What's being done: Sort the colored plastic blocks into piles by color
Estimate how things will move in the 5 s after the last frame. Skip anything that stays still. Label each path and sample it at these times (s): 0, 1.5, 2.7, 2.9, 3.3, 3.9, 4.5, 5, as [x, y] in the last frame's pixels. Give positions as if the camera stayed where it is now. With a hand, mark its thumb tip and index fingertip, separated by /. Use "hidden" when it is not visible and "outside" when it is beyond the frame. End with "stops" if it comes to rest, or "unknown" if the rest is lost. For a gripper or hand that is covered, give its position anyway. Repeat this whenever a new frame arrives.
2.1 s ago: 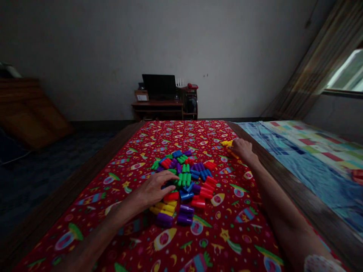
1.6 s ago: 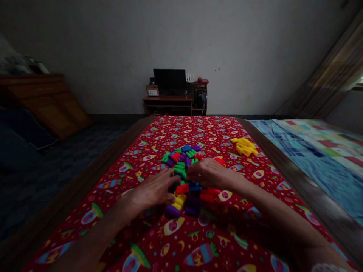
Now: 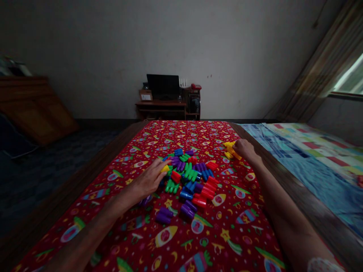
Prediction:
red block: [211, 165] [211, 165] [211, 165] [204, 171] [212, 150] [205, 151] stops
red block: hidden hidden hidden [194, 172] [194, 172] [200, 161] [210, 155] [210, 155]
left hand: [166, 171]/[172, 164] [154, 164]/[158, 157] [163, 170]/[172, 165] stops
right hand: [236, 146]/[236, 149] [198, 153]/[194, 151] [202, 180]/[197, 172] [204, 177]/[202, 170] [210, 154]/[212, 150] [198, 167]/[197, 160] [208, 183]/[207, 179] [213, 191]/[205, 177]

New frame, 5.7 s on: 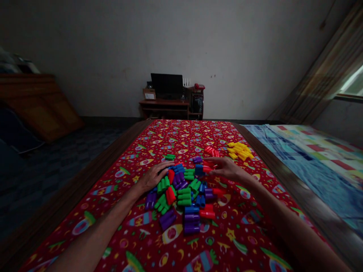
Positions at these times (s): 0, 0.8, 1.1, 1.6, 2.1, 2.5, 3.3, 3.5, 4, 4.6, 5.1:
red block: [208, 168] [214, 158] hidden hidden hidden hidden hidden hidden hidden hidden hidden
red block: [218, 193] [218, 193] [218, 193] [219, 166] hidden hidden hidden hidden hidden hidden hidden
red block: [170, 196] [170, 196] [170, 196] [172, 192] [183, 177] [175, 169] [200, 166] [221, 154] hidden hidden hidden
red block: [171, 176] [170, 176] [170, 176] [171, 175] [195, 169] [209, 165] hidden hidden hidden hidden hidden
red block: hidden hidden hidden hidden hidden hidden hidden [170, 176] [169, 178] [181, 164] [210, 151]
left hand: [169, 169]/[176, 165] [182, 175]/[185, 172] [169, 181]/[173, 176] [168, 192]/[169, 191] [189, 184]/[191, 171] [183, 172]/[178, 171] [185, 177]/[184, 177] [168, 165]/[170, 164] [172, 179]/[170, 175] [175, 165]/[176, 165] [177, 174]/[182, 168]
right hand: [207, 173]/[202, 161] [216, 159]/[213, 157] [218, 161]/[213, 161] [216, 178]/[216, 180] [197, 184]/[192, 176] [211, 170]/[206, 164] [205, 169]/[200, 164] [221, 146]/[218, 144] [214, 141]/[214, 151] [182, 166]/[177, 160] [212, 150]/[209, 146]

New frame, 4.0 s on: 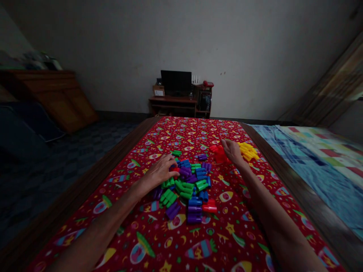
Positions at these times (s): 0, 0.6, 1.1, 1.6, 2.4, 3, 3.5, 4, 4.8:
red block: [175, 172] [187, 160] [215, 149] hidden hidden hidden hidden hidden hidden
left hand: [178, 174]/[176, 169] [182, 161]/[182, 161] [182, 169]/[187, 164] [180, 166]/[182, 172] [180, 165]/[176, 174] [179, 166]/[176, 175] [180, 166]/[178, 173] [213, 218]/[220, 206] [183, 163]/[184, 164]
right hand: [220, 140]/[219, 150] [188, 162]/[183, 156] [217, 149]/[214, 145] [187, 166]/[181, 166] [192, 173]/[190, 175] [193, 175]/[193, 177] [194, 178]/[193, 180] [224, 150]/[226, 154] [219, 152]/[219, 154]

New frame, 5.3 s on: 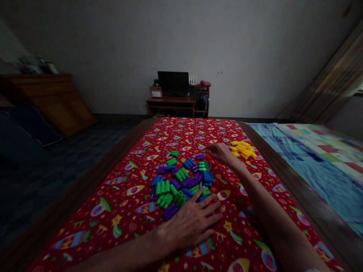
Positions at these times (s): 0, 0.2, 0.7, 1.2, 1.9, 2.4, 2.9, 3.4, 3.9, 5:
red block: [195, 189] [191, 182] [181, 167] [215, 148] hidden hidden hidden hidden hidden hidden
purple block: hidden hidden hidden hidden hidden [196, 162] [235, 160] [258, 169] stops
purple block: hidden hidden hidden hidden hidden hidden [208, 171] [208, 171] [237, 159] hidden
left hand: [216, 235]/[225, 219] [201, 199]/[207, 190] [186, 168]/[183, 153] [171, 155]/[173, 148] [162, 155]/[167, 152] [172, 162]/[175, 158] stops
right hand: [209, 151]/[206, 154] [203, 162]/[197, 161] [192, 172]/[182, 168] [215, 144]/[217, 152] [189, 164]/[187, 159] [200, 165]/[195, 163] [234, 164]/[231, 158] [230, 164]/[229, 161] [235, 162]/[236, 157] [206, 160]/[213, 145]

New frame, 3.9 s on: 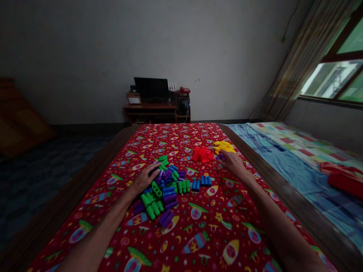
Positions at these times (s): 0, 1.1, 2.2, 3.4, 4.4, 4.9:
green block: hidden hidden hidden [188, 178] [240, 171] [239, 171]
left hand: [160, 171]/[162, 166] [160, 170]/[163, 166] [160, 170]/[163, 166] [186, 178]/[184, 176] [159, 170]/[159, 169] [164, 169]/[163, 167]
right hand: [219, 160]/[219, 155] [194, 162]/[198, 147] [182, 177]/[183, 179] [185, 183]/[179, 173] [225, 155]/[223, 158] [238, 168]/[240, 167]

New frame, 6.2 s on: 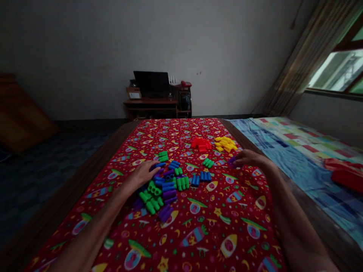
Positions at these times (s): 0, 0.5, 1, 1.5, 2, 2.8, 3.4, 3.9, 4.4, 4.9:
purple block: [154, 167] [165, 164] [224, 151] hidden hidden hidden hidden hidden hidden hidden
purple block: hidden hidden [165, 172] [189, 181] [212, 171] [238, 159] hidden hidden hidden hidden
purple block: hidden hidden hidden hidden hidden [169, 171] [219, 157] [244, 159] hidden hidden
purple block: hidden hidden hidden hidden hidden hidden hidden [163, 168] [196, 177] [239, 158]
left hand: [160, 167]/[160, 165] [172, 166]/[168, 160] [165, 164]/[167, 166] [186, 175]/[188, 175] [183, 179]/[187, 164] [172, 174]/[174, 170] [171, 171]/[172, 166] [166, 169]/[165, 162] [181, 176]/[185, 168] [163, 184]/[167, 175]
right hand: [234, 164]/[238, 168] [207, 159]/[204, 160] [224, 151]/[228, 156] [195, 183]/[197, 185] unknown

